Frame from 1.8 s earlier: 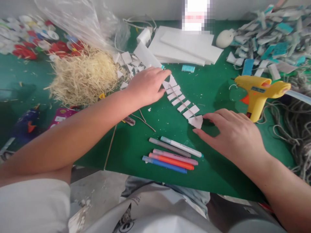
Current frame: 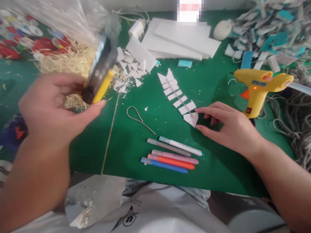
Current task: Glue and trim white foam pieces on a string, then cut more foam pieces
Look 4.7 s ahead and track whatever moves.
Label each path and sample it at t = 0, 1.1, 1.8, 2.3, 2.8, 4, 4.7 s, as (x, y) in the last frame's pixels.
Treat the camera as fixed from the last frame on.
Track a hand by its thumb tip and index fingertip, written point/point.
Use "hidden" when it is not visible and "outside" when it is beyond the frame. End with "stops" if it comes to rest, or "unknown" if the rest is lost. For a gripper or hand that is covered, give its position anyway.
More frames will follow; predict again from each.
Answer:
white foam fishbone pieces on a string: (179, 102) (179, 99) (179, 98) (180, 99) (180, 94) stops
yellow utility knife: (101, 70) (173, 86) (170, 76) (152, 98) (143, 129) (159, 129) (163, 132)
left hand: (108, 104)/(85, 76) (158, 95)/(160, 87) (162, 106)/(156, 77) (137, 99)/(138, 88) (142, 138)/(137, 119) (155, 131)/(168, 113) (154, 135)/(178, 118)
right hand: (199, 124)/(194, 113) (198, 123)/(192, 119) (197, 122)/(191, 116) (194, 120)/(191, 118) (197, 123)/(190, 121) (196, 129)/(186, 124) (196, 130)/(185, 125)

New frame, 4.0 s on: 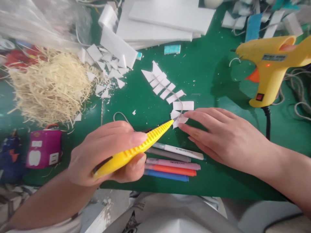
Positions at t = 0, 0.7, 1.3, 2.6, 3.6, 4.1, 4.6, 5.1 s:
yellow utility knife: (138, 146) (144, 149) (148, 153) (151, 156) (143, 155) (138, 152) (136, 150) (134, 151)
left hand: (140, 143)/(139, 129) (137, 151)/(153, 134) (133, 156)/(161, 140) (141, 158)/(169, 145) (178, 124)/(182, 121) (177, 122)/(180, 120) (176, 122)/(180, 122) (173, 122)/(179, 121)

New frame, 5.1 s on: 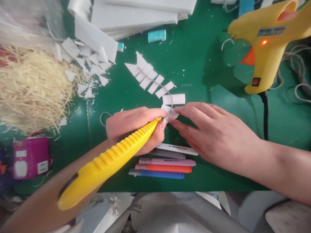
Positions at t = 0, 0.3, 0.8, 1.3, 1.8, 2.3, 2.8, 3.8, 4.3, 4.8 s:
yellow utility knife: (116, 155) (113, 156) (119, 158) (119, 157) (112, 157) (120, 155) (115, 157) (109, 153) (100, 153) (114, 155)
left hand: (160, 118)/(167, 117) (161, 117)/(168, 116) (164, 117)/(169, 114) (166, 116)/(170, 116) (162, 118)/(168, 116) (165, 116)/(171, 116) (164, 117)/(169, 116) (167, 118)/(166, 113) (169, 119)/(166, 110) (178, 127)/(169, 113)

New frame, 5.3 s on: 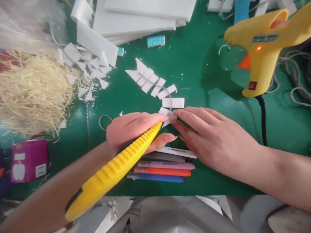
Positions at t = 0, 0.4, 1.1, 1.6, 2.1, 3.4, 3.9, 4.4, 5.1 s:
white foam fishbone pieces on a string: (158, 87) (158, 88) (157, 88) (156, 87) (153, 87) (149, 88) (149, 87) (149, 87) (156, 87)
yellow utility knife: (118, 166) (127, 173) (133, 174) (134, 175) (138, 177) (143, 183) (143, 181) (142, 182) (131, 174)
left hand: (174, 133)/(167, 118) (176, 134)/(172, 123) (178, 135)/(174, 126) (178, 137)/(172, 125) (176, 136)/(170, 125) (177, 138)/(170, 128) (179, 140)/(171, 128) (178, 140)/(169, 129) (177, 139)/(168, 125)
right hand: (181, 131)/(173, 122) (181, 131)/(172, 124) (182, 131)/(171, 122) (182, 129)/(173, 121) (175, 143)/(172, 133) (183, 124)/(171, 122) (190, 101)/(182, 108) unknown

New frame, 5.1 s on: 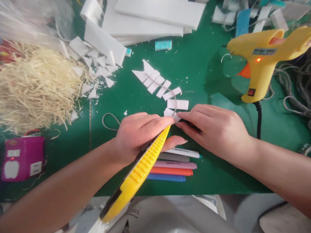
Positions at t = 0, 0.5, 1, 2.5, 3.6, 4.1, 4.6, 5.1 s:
yellow utility knife: (140, 170) (140, 175) (125, 186) (134, 162) (141, 164) (144, 167) stops
left hand: (184, 138)/(175, 125) (184, 139)/(174, 125) (177, 146)/(174, 129) (169, 133)/(182, 125) (173, 135)/(185, 129) (174, 134)/(185, 129) (176, 132)/(183, 123) (176, 129)/(184, 124)
right hand: (180, 121)/(181, 121) (180, 121)/(181, 120) (179, 122)/(182, 120) (185, 125)/(184, 121) (190, 126)/(190, 128) (192, 126)/(190, 129) (190, 126)/(191, 130) (188, 127)/(191, 131)

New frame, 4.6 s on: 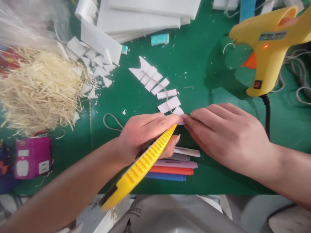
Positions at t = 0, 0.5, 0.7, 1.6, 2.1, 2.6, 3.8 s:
yellow utility knife: (141, 166) (141, 165) (142, 165) (132, 166) (137, 165) (141, 166) hidden
right hand: (189, 123)/(191, 127) (187, 125)/(191, 129) (186, 125)/(188, 126) (185, 126)/(184, 121) (182, 121)/(180, 114) (182, 120)/(181, 115) (185, 121)/(180, 113)

